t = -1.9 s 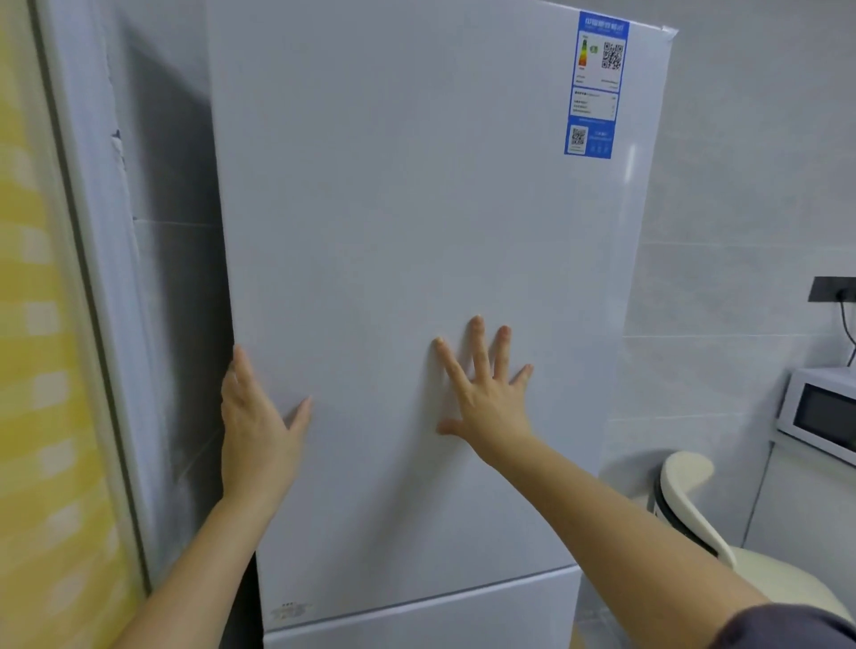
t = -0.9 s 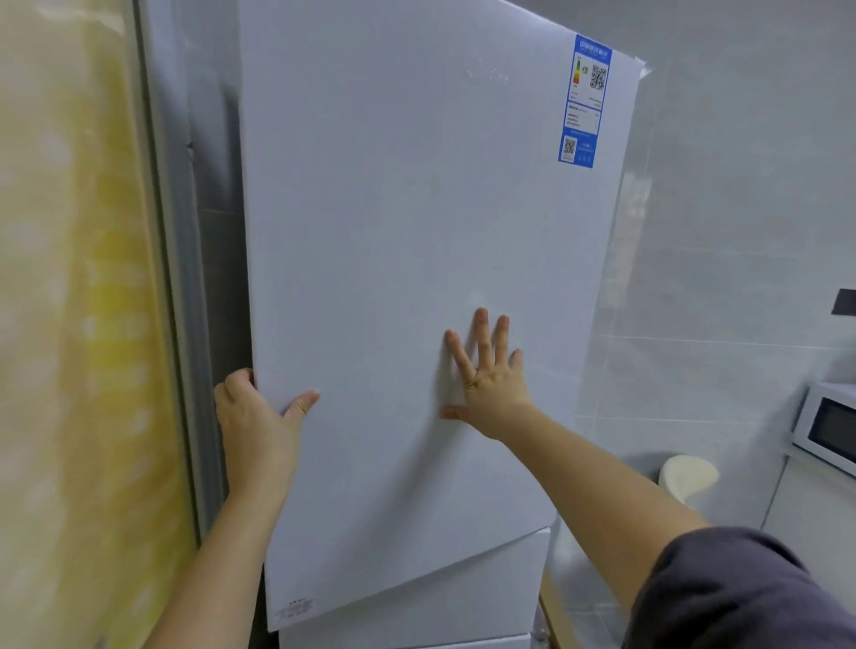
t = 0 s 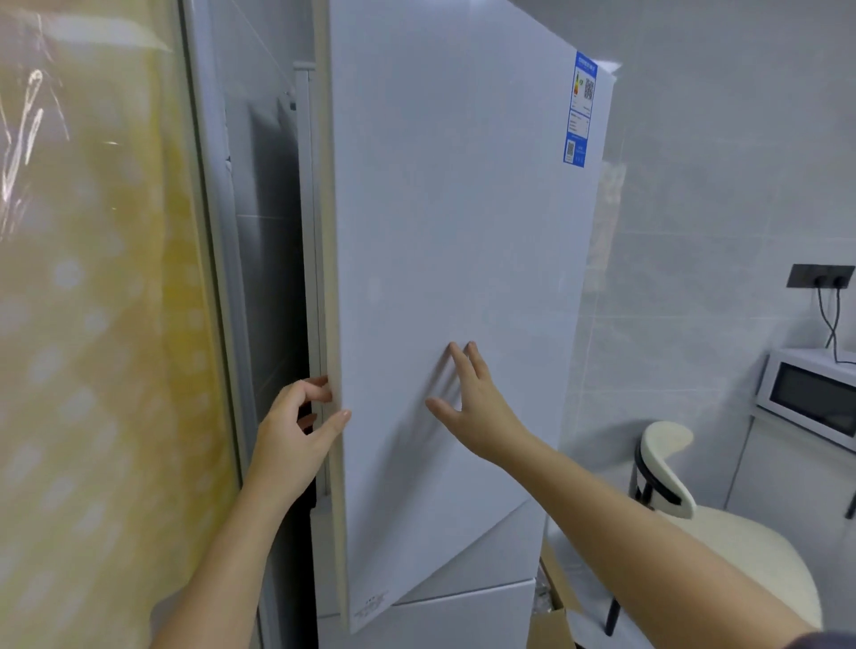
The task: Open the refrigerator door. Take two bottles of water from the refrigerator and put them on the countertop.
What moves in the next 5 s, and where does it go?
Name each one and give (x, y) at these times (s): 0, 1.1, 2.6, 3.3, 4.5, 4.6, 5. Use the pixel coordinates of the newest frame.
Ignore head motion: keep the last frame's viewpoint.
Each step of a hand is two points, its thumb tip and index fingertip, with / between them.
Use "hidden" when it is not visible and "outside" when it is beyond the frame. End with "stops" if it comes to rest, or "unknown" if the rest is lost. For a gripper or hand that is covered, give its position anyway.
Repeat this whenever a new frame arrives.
white upper refrigerator door: (461, 294) (514, 337) (698, 331) (700, 313) (662, 300) stops
left hand: (347, 412)/(335, 405) (404, 465)/(425, 422) (755, 524)/(743, 538) outside outside outside outside
right hand: (428, 398)/(453, 340) (474, 513)/(536, 401) outside outside outside outside outside

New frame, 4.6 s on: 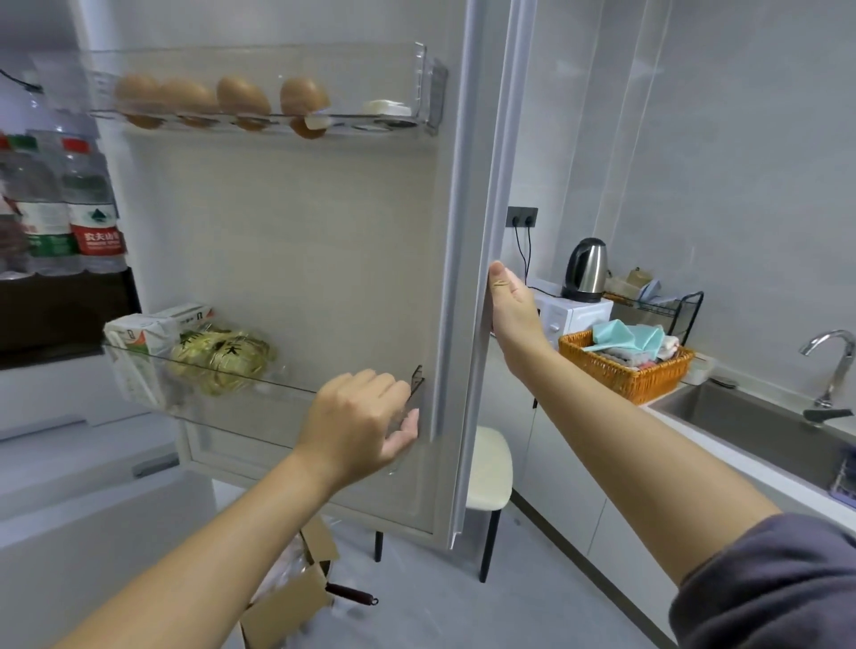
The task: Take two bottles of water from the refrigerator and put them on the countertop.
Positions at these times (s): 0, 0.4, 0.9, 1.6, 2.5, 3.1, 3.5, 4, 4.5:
white upper refrigerator door: (308, 238) (305, 240) (140, 236) stops
left hand: (409, 403)/(387, 410) (409, 414)/(385, 394) (209, 488)/(192, 424) outside outside outside outside outside outside
right hand: (493, 264)/(470, 272) (491, 306)/(513, 273) (350, 449)/(375, 373) (22, 527)/(61, 452) outside (47, 401)/(12, 344) (32, 401)/(11, 344) outside outside

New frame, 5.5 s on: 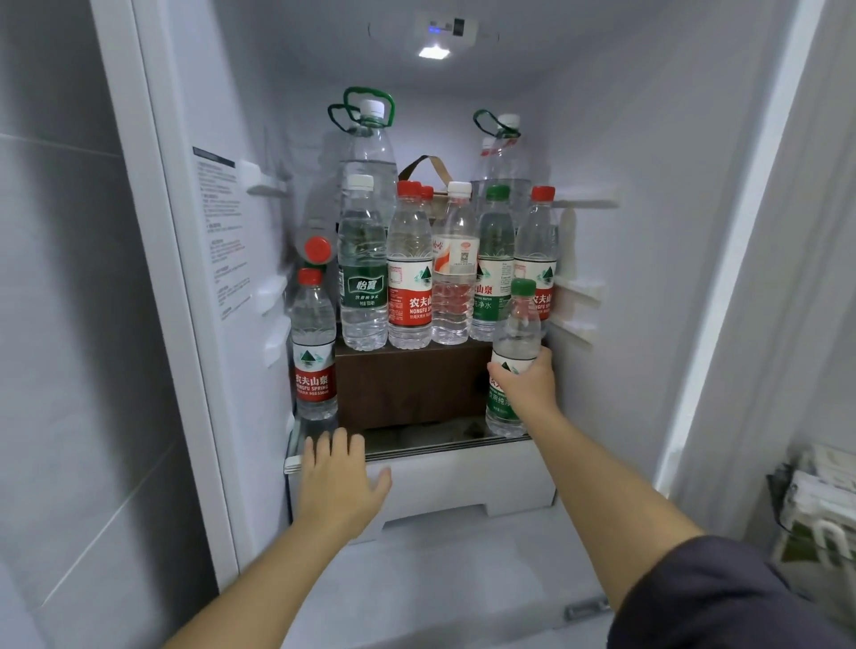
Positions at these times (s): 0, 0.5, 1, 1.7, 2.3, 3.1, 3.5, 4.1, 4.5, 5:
green-capped water bottle: (514, 359) (513, 360) (512, 362) (508, 359) (507, 362) (510, 361) (501, 367) (490, 367) (491, 367) (524, 392)
red-capped water bottle: (318, 245) (321, 248) (316, 236) (303, 215) (412, 366) (404, 370) (402, 370) (408, 366) (412, 367) (419, 382)
left hand: (383, 461)/(358, 439) (320, 237)/(335, 265) (321, 248)/(332, 255) (296, 109)/(270, 136) (419, 283)/(401, 294) (437, 363)/(392, 340) (426, 406)/(384, 373) (440, 412)/(390, 384) (440, 417)/(401, 383) (451, 438)/(410, 403)
right hand: (488, 367)/(522, 350) (488, 366)/(521, 350) (486, 366)/(519, 350) (485, 369)/(517, 349) (485, 370)/(517, 349) (486, 370)/(518, 350) (477, 376)/(502, 351) (463, 405)/(483, 369) (457, 402)/(484, 372) (481, 427)/(510, 396)

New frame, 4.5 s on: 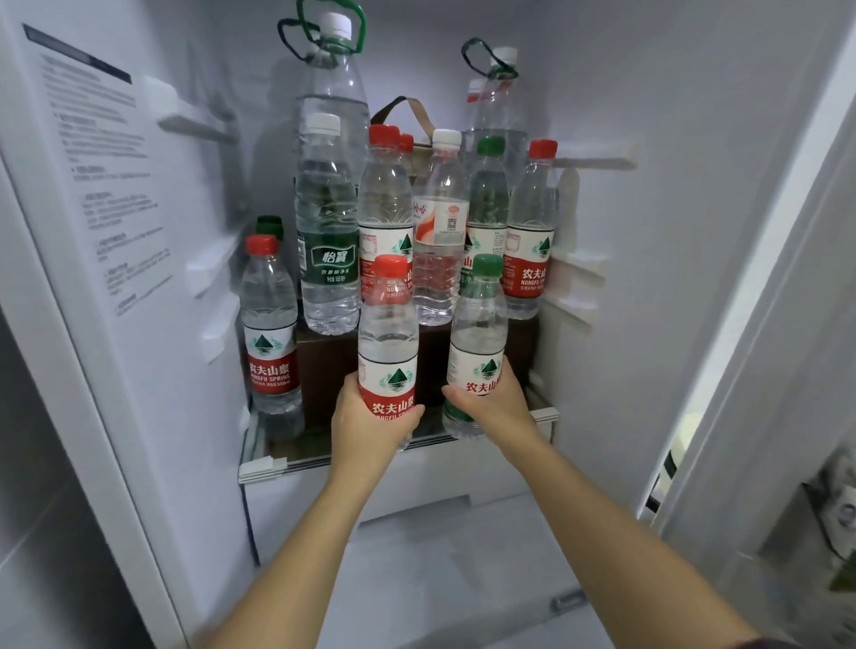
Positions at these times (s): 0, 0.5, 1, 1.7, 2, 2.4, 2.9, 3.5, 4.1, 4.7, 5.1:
green-capped water bottle: (476, 348) (515, 379) (690, 543) hidden hidden hidden hidden hidden hidden hidden hidden
red-capped water bottle: (388, 351) (399, 371) (497, 539) hidden hidden outside hidden hidden hidden hidden hidden
left hand: (422, 408)/(376, 370) (436, 436)/(389, 397) (576, 647)/(492, 586) unknown
right hand: (441, 391)/(469, 355) (469, 421)/(502, 385) outside/(649, 593) unknown

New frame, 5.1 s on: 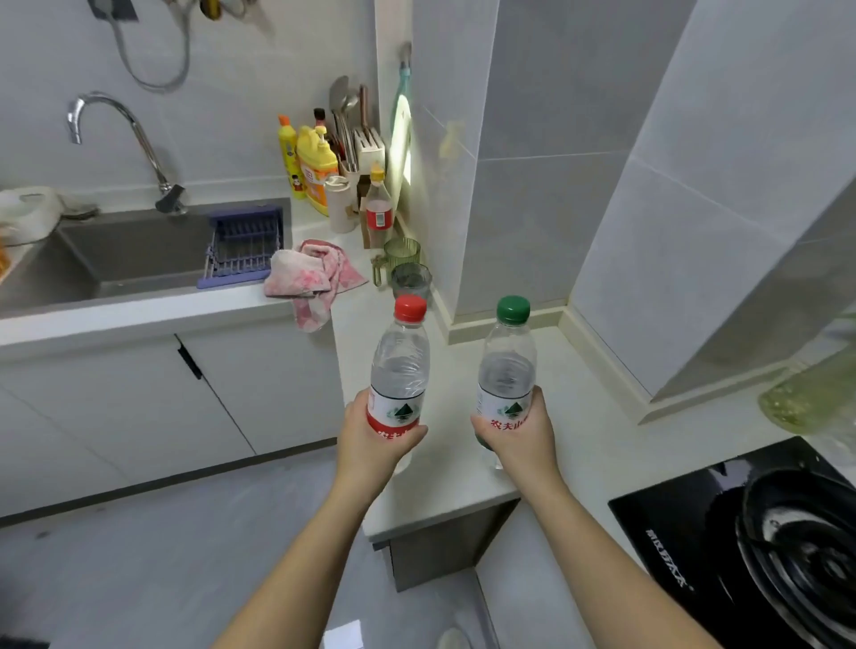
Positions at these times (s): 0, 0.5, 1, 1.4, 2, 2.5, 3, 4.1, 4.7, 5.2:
green-capped water bottle: (506, 381) (516, 385) (515, 389) (540, 361) (547, 349) (557, 334) (561, 319) stops
red-capped water bottle: (399, 377) (445, 364) (451, 368) (482, 340) (501, 326) (518, 316) (531, 310) stops
left hand: (425, 431)/(395, 400) (463, 397)/(444, 385) (466, 401)/(452, 377) (496, 372)/(477, 351) (509, 358)/(487, 342) (522, 347)/(500, 335) (535, 342)/(514, 334) (536, 341)/(516, 330) (509, 358)/(482, 339) (422, 392)/(383, 347)
right hand: (473, 421)/(501, 395) (492, 400)/(514, 380) (493, 402)/(513, 385) (518, 372)/(535, 355) (526, 362)/(548, 348) (540, 347)/(563, 344) (548, 337)/(568, 332) (550, 337)/(572, 329) (544, 361)/(569, 343) (448, 380)/(461, 338)

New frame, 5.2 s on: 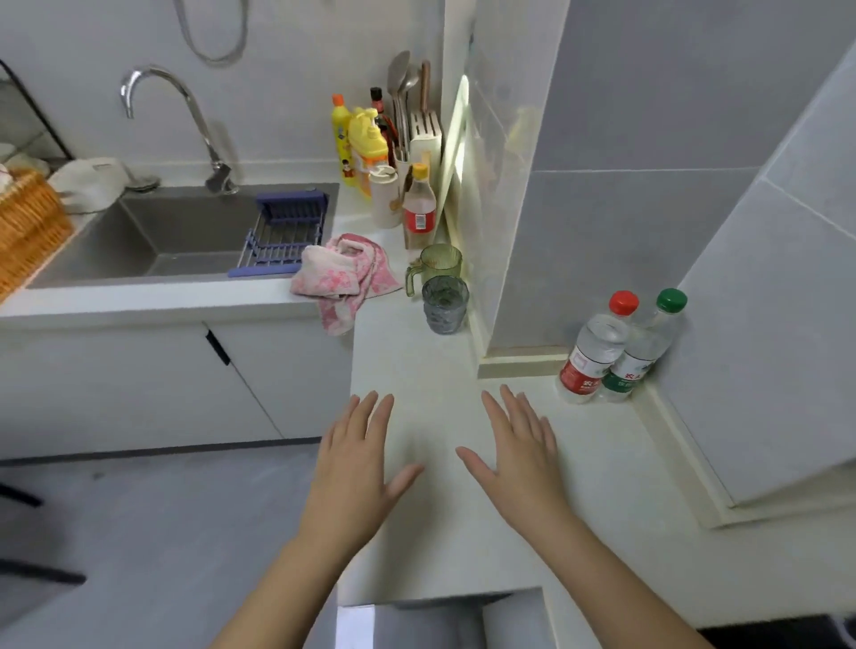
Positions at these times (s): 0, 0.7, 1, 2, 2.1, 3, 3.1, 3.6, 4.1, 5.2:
left hand: (422, 458)/(386, 392) outside unknown
right hand: (460, 442)/(486, 388) outside outside unknown

